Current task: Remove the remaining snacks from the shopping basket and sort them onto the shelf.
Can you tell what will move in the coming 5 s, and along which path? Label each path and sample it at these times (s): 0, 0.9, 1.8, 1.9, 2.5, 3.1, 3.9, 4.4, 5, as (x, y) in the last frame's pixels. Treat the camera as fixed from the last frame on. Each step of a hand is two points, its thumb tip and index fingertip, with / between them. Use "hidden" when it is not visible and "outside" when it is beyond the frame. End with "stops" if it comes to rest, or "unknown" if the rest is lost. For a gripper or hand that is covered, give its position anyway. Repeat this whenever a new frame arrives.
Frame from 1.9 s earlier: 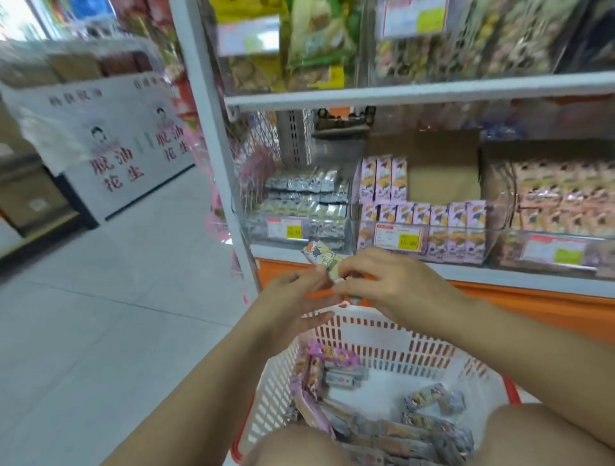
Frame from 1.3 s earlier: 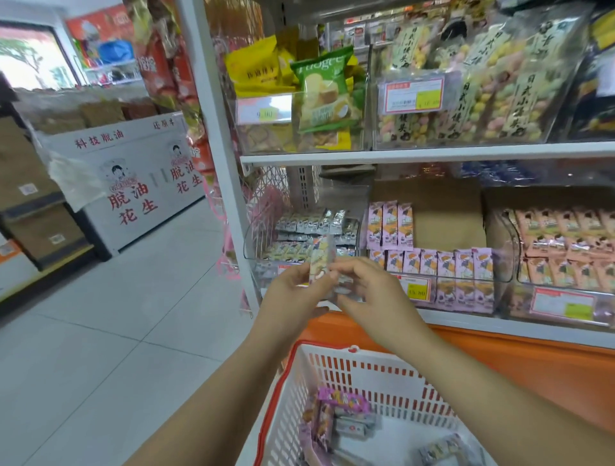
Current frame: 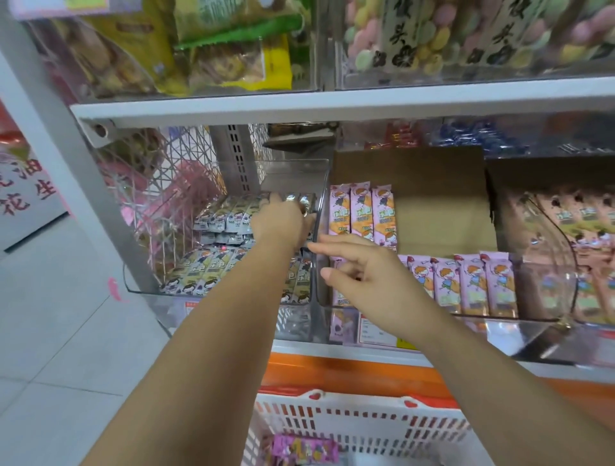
silver and yellow snack bar: (304, 205) (280, 224) stops
silver and yellow snack bar: hidden hidden outside outside (271, 462) (236, 369) (315, 203) (316, 203) (316, 213)
left hand: (302, 214)/(297, 206) outside outside outside outside/(192, 429) (198, 420)/(203, 362) (313, 199)/(308, 194) (309, 227)/(306, 194) (311, 232)/(314, 199)
right hand: (323, 267)/(303, 241) outside/(324, 461) outside outside (274, 452)/(272, 446) (318, 309)/(299, 318) (347, 245)/(306, 217) (343, 246)/(303, 218) (340, 248)/(302, 218)

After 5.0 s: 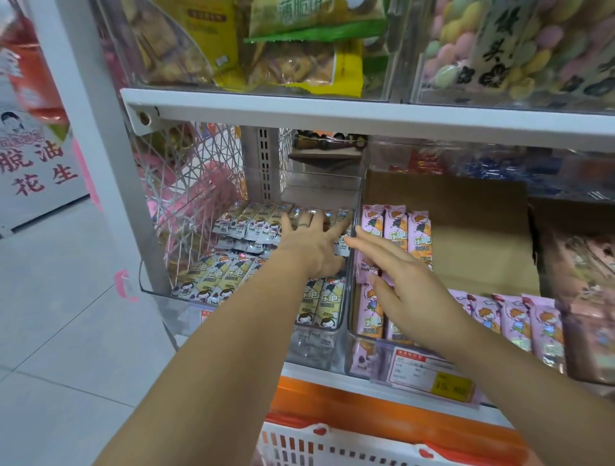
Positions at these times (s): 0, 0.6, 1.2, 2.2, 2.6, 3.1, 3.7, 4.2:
silver and yellow snack bar: (343, 231) (345, 231) (336, 254) stops
bright pink snack bar: outside outside outside outside (422, 419) outside outside outside
left hand: (337, 250)/(343, 216) (335, 253)/(349, 208) outside outside outside outside outside outside
right hand: (373, 271)/(338, 235) (378, 272)/(343, 232) outside outside outside outside outside outside

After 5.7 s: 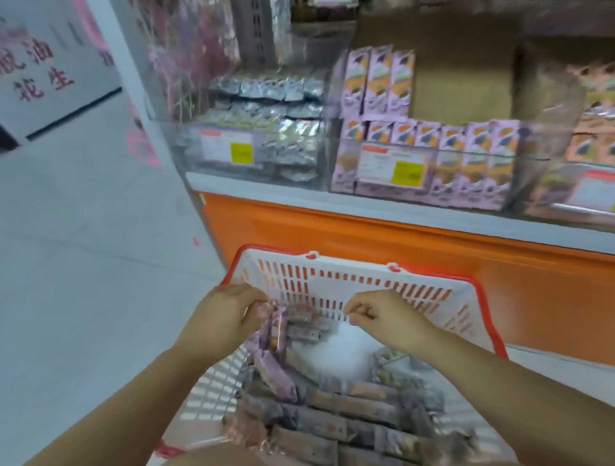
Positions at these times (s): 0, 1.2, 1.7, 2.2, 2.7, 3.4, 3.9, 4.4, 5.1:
lilac snack bar: (275, 375) (315, 283) (442, 283) (481, 107) (424, 81) stops
lilac snack bar: (259, 331) (259, 331) hidden hidden hidden hidden (261, 321) (267, 317) (317, 286)
left hand: (256, 304)/(264, 304) (254, 260)/(265, 253) (475, 290)/(465, 237) (422, 104)/(414, 83) (358, 158)/(355, 128) (344, 184)/(350, 166) (257, 325)/(265, 317) (263, 343)/(274, 327) (298, 303)/(313, 305)
right hand: (349, 312)/(341, 309) (318, 295)/(311, 278) (491, 242)/(478, 231) (514, 149)/(534, 137) (421, 85)/(422, 82) (389, 163)/(368, 159) (347, 290)/(336, 264) (357, 308)/(348, 289) (352, 293)/(346, 267)

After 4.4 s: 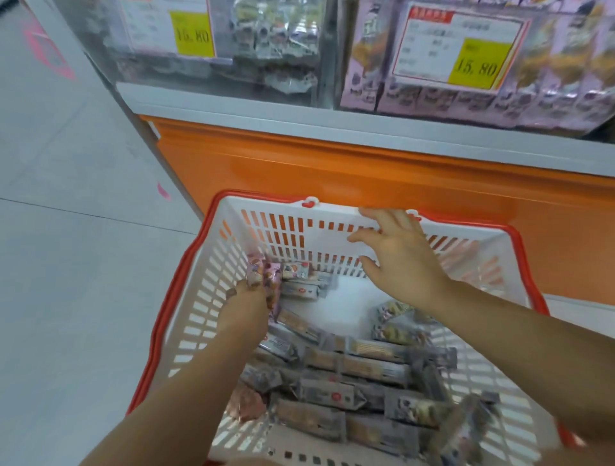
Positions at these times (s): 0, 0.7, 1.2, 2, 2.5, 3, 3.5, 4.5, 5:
lilac snack bar: (257, 276) (323, 251) outside outside outside stops
lilac snack bar: (273, 288) (273, 288) (273, 288) (273, 288) (273, 288) (273, 288) (270, 290) (305, 262) (457, 67)
left hand: (254, 307)/(266, 287) (297, 272)/(317, 272) (564, 11)/outside outside (402, 24)/outside (415, 53)/(444, 27) (257, 294)/(269, 284) (298, 267)/(319, 260) (583, 29)/outside
right hand: (366, 265)/(355, 243) (371, 255)/(359, 220) outside outside outside (476, 15)/(454, 10) (354, 233)/(341, 217) (361, 238)/(350, 229) (480, 119)/(538, 9)

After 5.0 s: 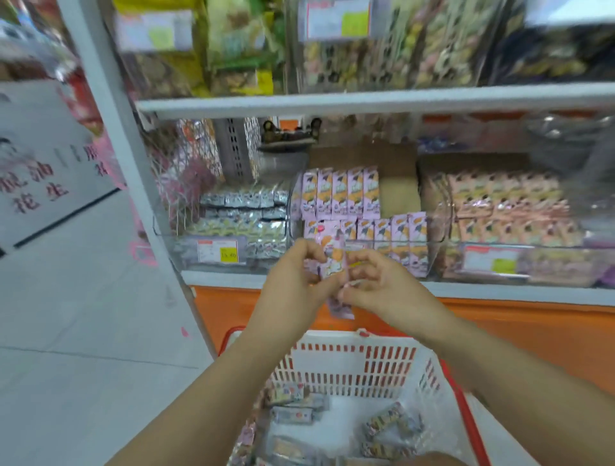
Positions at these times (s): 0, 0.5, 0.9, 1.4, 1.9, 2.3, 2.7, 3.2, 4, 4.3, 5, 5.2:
lilac snack bar: (333, 267) (396, 186) (385, 192) stops
lilac snack bar: (247, 437) (247, 437) (247, 437) (247, 437) (247, 437) (257, 399) (267, 416) (285, 396) (347, 295) (401, 250) (398, 179) (403, 187)
left hand: (344, 270)/(326, 264) (330, 256)/(332, 237) (327, 257)/(330, 239) (318, 263)/(322, 241) (252, 389)/(256, 377) (260, 421)/(253, 394) (260, 437)/(270, 399) (288, 409)/(290, 410) (345, 288)/(335, 264) (391, 235)/(383, 224) (337, 245)/(335, 228) (338, 245)/(336, 230)
right hand: (331, 292)/(337, 262) (394, 192)/(397, 185) (392, 198)/(396, 193) (363, 228)/(351, 212) (324, 358)/(310, 331) (348, 392)/(335, 370) (348, 382)/(334, 367) (346, 386)/(332, 369) (346, 288)/(360, 257) (399, 252)/(415, 234) (408, 186)/(415, 172) (405, 202)/(409, 184)

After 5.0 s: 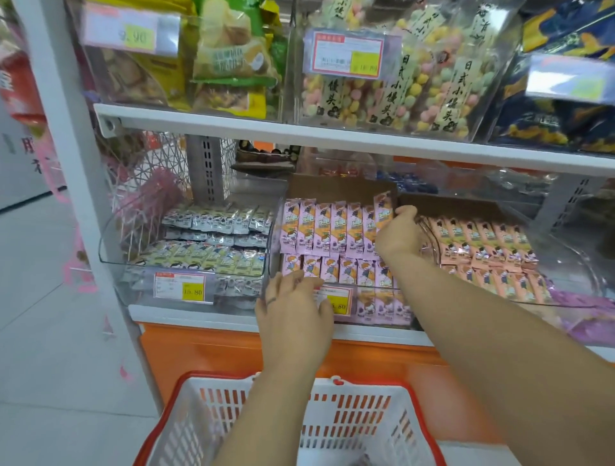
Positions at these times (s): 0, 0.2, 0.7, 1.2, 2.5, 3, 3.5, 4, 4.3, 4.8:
lilac snack bar: (383, 219) (387, 227) (390, 229) stops
peach orange snack bar: hidden hidden hidden hidden outside (368, 413) (520, 337) (530, 282) (454, 261) (445, 268)
left hand: (323, 290)/(320, 270) (324, 291)/(321, 272) (325, 300)/(323, 276) (204, 399)/(212, 383) outside/(216, 465) (331, 362)/(337, 366) (511, 352)/(496, 324) (502, 300)/(511, 288) (451, 333)/(455, 284) (456, 336)/(454, 290)
right hand: (395, 228)/(401, 213) (390, 243)/(393, 224) (390, 267)/(382, 261) (292, 390)/(278, 384) (286, 452)/(273, 439) (365, 451)/(355, 399) (527, 339)/(512, 308) (527, 295)/(533, 273) (457, 265)/(454, 253) (459, 281)/(439, 277)

